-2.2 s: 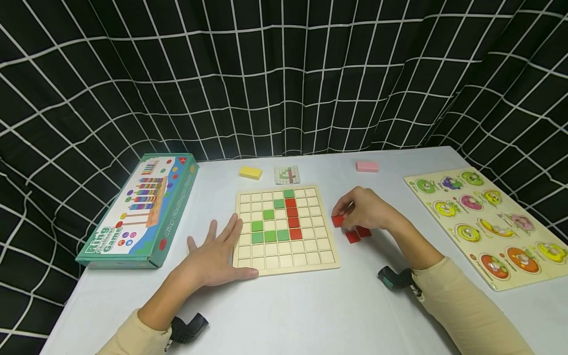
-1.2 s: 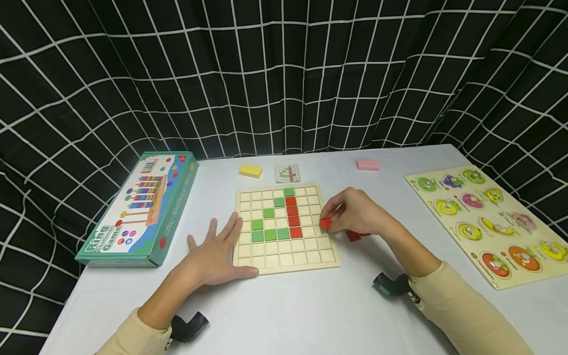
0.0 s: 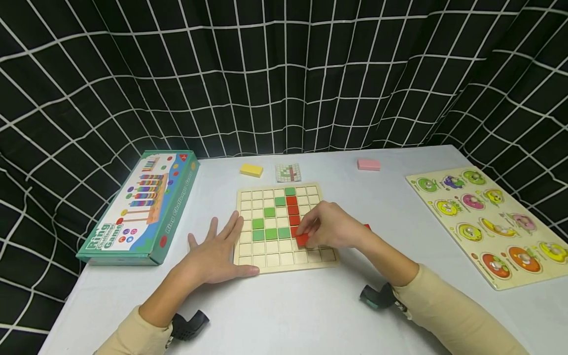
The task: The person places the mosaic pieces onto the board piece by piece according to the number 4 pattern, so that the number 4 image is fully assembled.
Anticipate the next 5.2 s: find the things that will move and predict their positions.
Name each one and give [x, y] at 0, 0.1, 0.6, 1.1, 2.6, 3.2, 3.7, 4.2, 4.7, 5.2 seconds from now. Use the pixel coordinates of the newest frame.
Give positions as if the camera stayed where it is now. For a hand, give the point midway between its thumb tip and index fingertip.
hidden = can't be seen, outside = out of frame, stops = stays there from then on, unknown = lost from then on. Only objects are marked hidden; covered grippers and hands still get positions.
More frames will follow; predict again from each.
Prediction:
right hand: [311, 243] [310, 244] [307, 246] [305, 246] [323, 230] [350, 222] [370, 226] [372, 231] [370, 231] [369, 226]

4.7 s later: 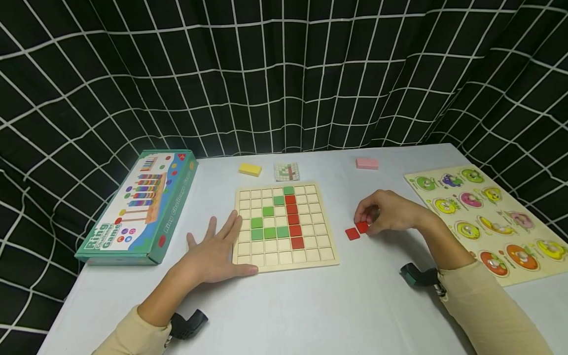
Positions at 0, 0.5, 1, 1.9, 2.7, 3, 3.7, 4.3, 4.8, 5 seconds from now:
red square mosaic tile: [362, 227] [362, 223] [358, 217] [342, 224] [325, 235] [318, 240] [306, 250] [302, 254] stops
right hand: [368, 230] [368, 225] [364, 219] [348, 226] [332, 239] [326, 244] [313, 253] [310, 256] stops

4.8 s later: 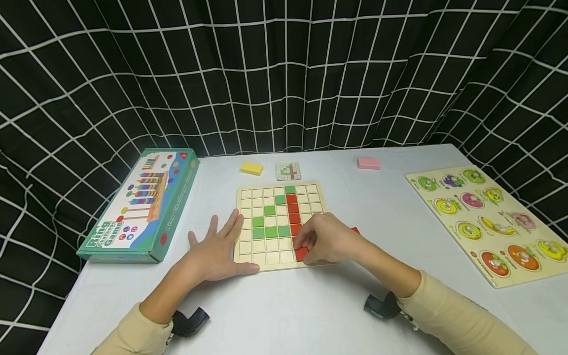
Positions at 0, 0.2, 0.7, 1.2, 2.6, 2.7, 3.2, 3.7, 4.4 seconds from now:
right hand: [310, 256] [311, 255] [310, 252] [323, 238] [359, 235] [360, 235] [359, 235] [358, 236] [356, 231]

